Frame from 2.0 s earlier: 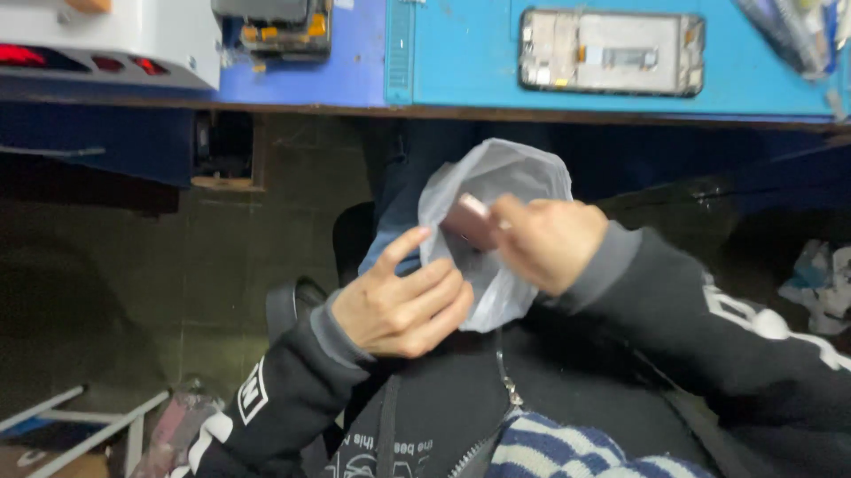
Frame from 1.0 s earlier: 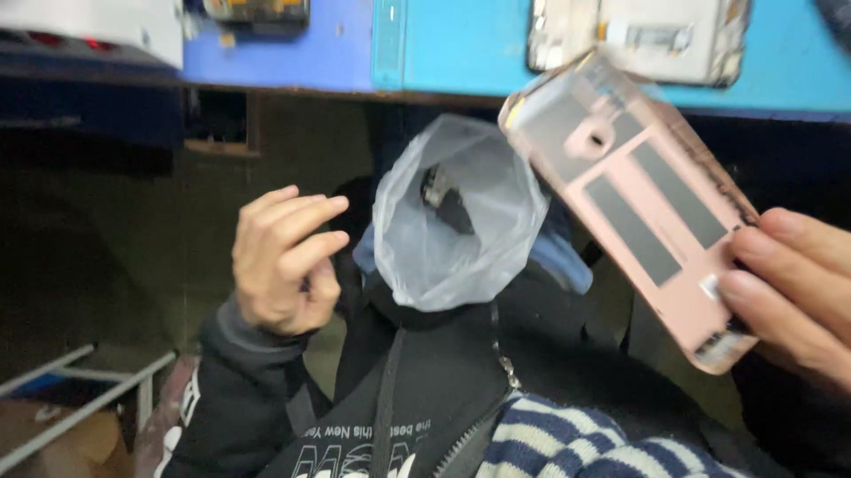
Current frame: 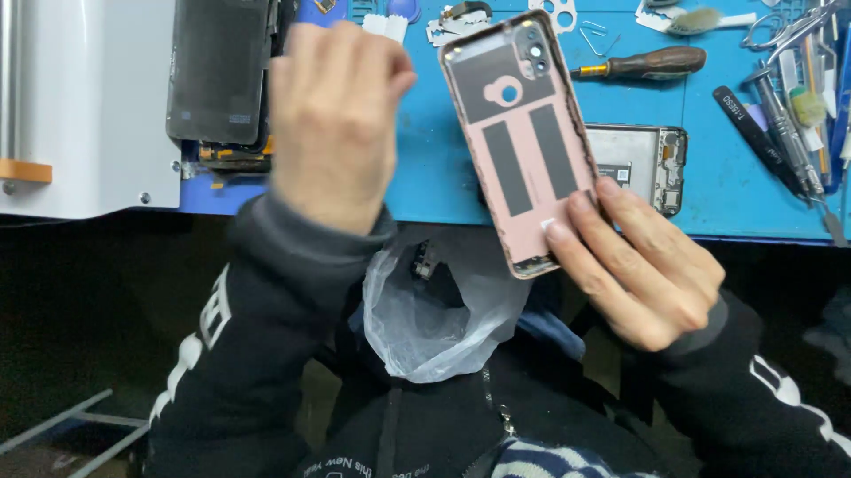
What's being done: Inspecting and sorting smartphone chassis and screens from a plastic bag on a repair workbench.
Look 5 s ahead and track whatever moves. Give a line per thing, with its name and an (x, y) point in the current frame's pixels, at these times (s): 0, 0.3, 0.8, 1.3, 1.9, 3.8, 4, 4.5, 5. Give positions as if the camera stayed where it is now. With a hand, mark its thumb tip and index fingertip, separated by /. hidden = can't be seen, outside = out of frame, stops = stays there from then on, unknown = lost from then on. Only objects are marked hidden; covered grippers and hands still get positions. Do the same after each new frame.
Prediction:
translucent plastic bag: (445, 308) (445, 308) (445, 308) (435, 313) (444, 295) (454, 316) (458, 309) (463, 311) (474, 272)
pink phone back cover: (521, 146) (430, 125) (418, 126) (437, 197) stops
silver phone chassis with glue residue: (433, 272) (433, 272) (433, 272) (433, 272) (433, 272) (433, 272) (433, 272) (433, 272) (475, 258)
left hand: (406, 89)/(399, 89) (405, 137)/(394, 129) (427, 152)/(420, 142) (365, 252)/(374, 219) (406, 295)/(400, 278) unknown
right hand: (590, 241)/(558, 214) (465, 225)/(437, 183) (453, 279)/(421, 242) (484, 355)/(468, 321) (498, 366)/(490, 335) (514, 382)/(494, 360) (516, 381)/(495, 356) (526, 375)/(505, 352) (536, 313)/(526, 293)

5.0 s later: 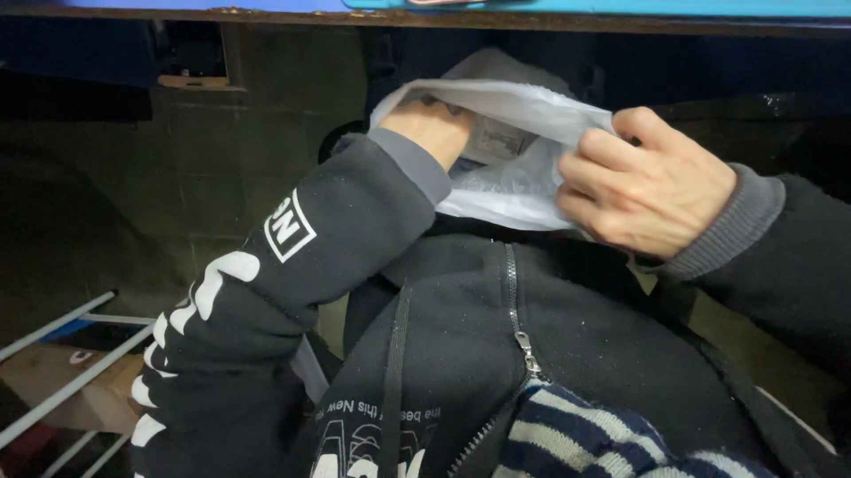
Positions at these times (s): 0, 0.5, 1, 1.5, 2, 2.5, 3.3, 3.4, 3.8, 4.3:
translucent plastic bag: (499, 149) (492, 143) (497, 149) (500, 141) (509, 144) (504, 147) (494, 109) stops
silver phone chassis with glue residue: (497, 141) (499, 143) (505, 147) (516, 155) (539, 150) (535, 152) outside outside outside outside
left hand: (442, 146)/(453, 120) (486, 96)/(480, 96) (478, 137)/(491, 111) (481, 172)/(502, 147) (518, 178)/(537, 102) (474, 155)/(496, 120) (562, 128)/(586, 13) (590, 116)/(614, 28) outside/(738, 50) (597, 45)/(725, 142)
right hand: (579, 199)/(567, 173) (567, 208)/(570, 192) (547, 267)/(541, 197) (553, 189)/(551, 148) (564, 178)/(581, 161) (585, 175)/(574, 155) outside outside (744, 32)/(726, 64) outside

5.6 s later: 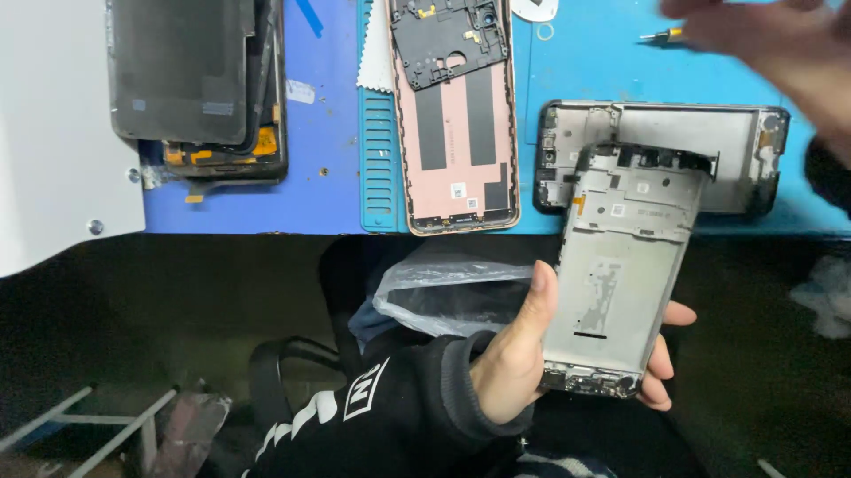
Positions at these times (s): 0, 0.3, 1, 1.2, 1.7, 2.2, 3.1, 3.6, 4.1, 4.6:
silver phone chassis with glue residue: (625, 271) (626, 252) (625, 254) (623, 258) (619, 267) (626, 263) (645, 314) (647, 304) (638, 280) (621, 244)
left hand: (529, 255)/(674, 297) (538, 238)/(663, 300) (548, 241)/(651, 285) (547, 242)/(653, 284) (542, 236)/(665, 306) (542, 260)/(643, 297) (540, 271)/(694, 354) (570, 297)/(677, 350) (562, 255)/(678, 330) (543, 234)/(658, 291)
right hand: (658, 121)/(624, 77) (835, 160)/(821, 141) (722, 189)/(724, 145) (721, 188)/(725, 145) (716, 195)/(716, 151) (727, 218)/(734, 160) (753, 195)/(745, 178) (750, 195)/(748, 170) (724, 183)/(735, 159) (720, 223)/(715, 197)

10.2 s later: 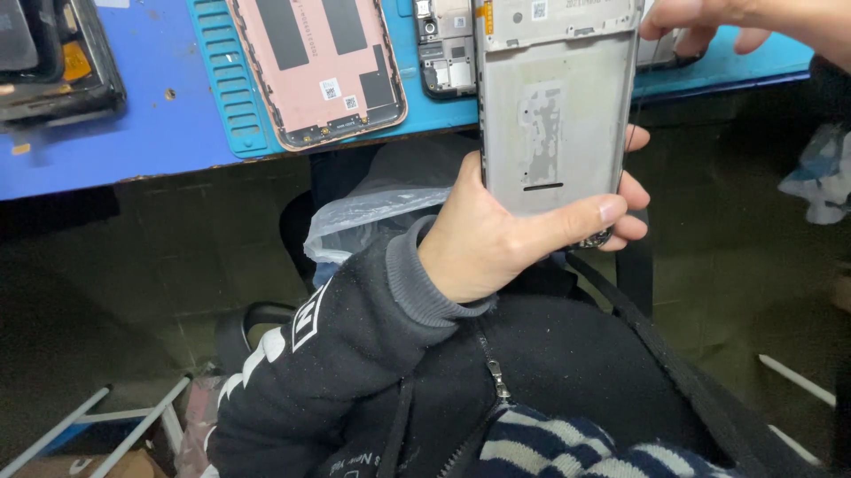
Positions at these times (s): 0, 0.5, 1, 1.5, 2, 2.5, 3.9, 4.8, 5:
silver phone chassis with glue residue: (558, 86) (554, 93) (564, 104) (556, 115) (551, 101) (414, 43) outside outside outside
left hand: (613, 204)/(627, 147) (608, 206)/(625, 158) (616, 212)/(630, 170) (607, 218)/(620, 178) (614, 203)/(625, 166) (587, 75)/(575, 42) outside outside outside

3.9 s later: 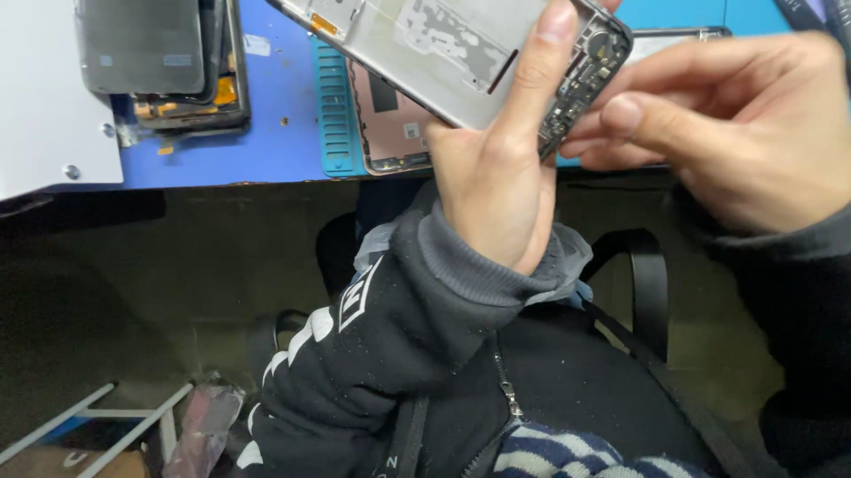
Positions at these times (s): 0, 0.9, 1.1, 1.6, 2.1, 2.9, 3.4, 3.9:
silver phone chassis with glue residue: (459, 33) (404, 22) (382, 25) outside outside outside outside (576, 196)
bunch of tiny black screws: hidden hidden hidden (363, 128) (395, 104) stops
left hand: (551, 60)/(565, 45) outside/(476, 23) outside (239, 53)/outside (224, 74)/outside (464, 45)/(468, 4) (470, 91)/(446, 30) (421, 124)/(575, 119)
right hand: (621, 103)/(603, 91) (520, 66)/(501, 80) (498, 28)/outside outside (629, 1)/(629, 11) (594, 4)/outside (603, 13)/(582, 4) (679, 64)/(619, 56)

